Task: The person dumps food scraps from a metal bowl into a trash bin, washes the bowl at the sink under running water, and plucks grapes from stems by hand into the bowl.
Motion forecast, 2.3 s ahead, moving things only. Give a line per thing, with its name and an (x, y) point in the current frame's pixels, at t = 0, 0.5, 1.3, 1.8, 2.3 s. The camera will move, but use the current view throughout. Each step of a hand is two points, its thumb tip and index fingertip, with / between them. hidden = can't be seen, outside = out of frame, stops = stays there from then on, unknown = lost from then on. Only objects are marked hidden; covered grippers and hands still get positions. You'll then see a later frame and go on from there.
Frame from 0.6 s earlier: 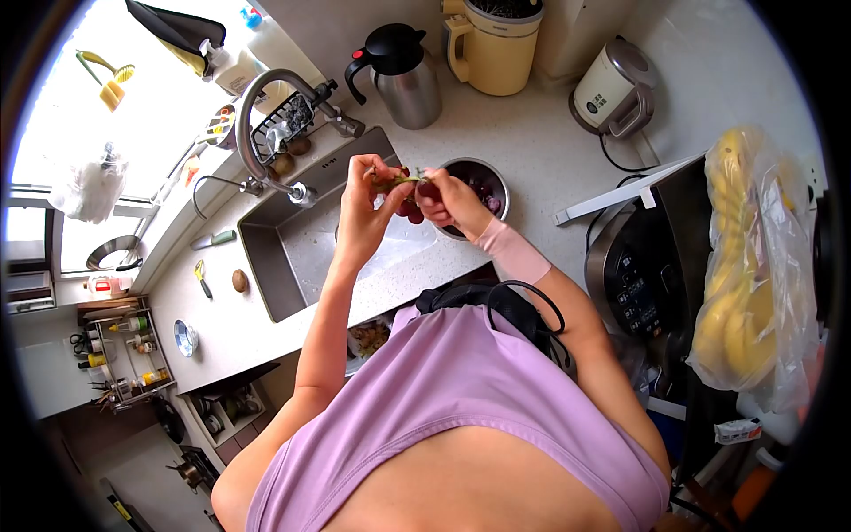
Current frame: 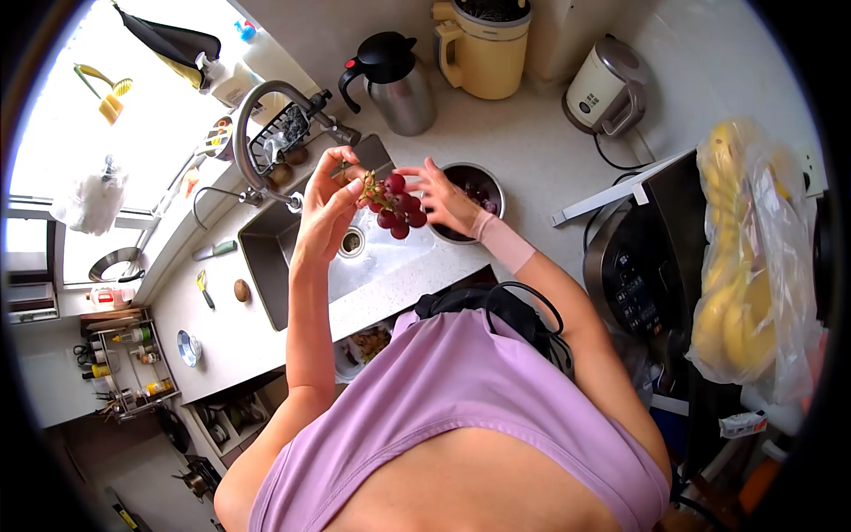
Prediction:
bunch of red grapes: (391, 203) (388, 193) (373, 208) stops
left hand: (361, 182)/(353, 157) (381, 183)/(365, 158) (372, 192)/(371, 186) (378, 198)/(375, 191) (377, 200)/(376, 197)
right hand: (427, 165)/(399, 178) (393, 177)/(383, 167) (391, 200)/(384, 177) (386, 197)/(383, 183) (405, 165)/(389, 178)

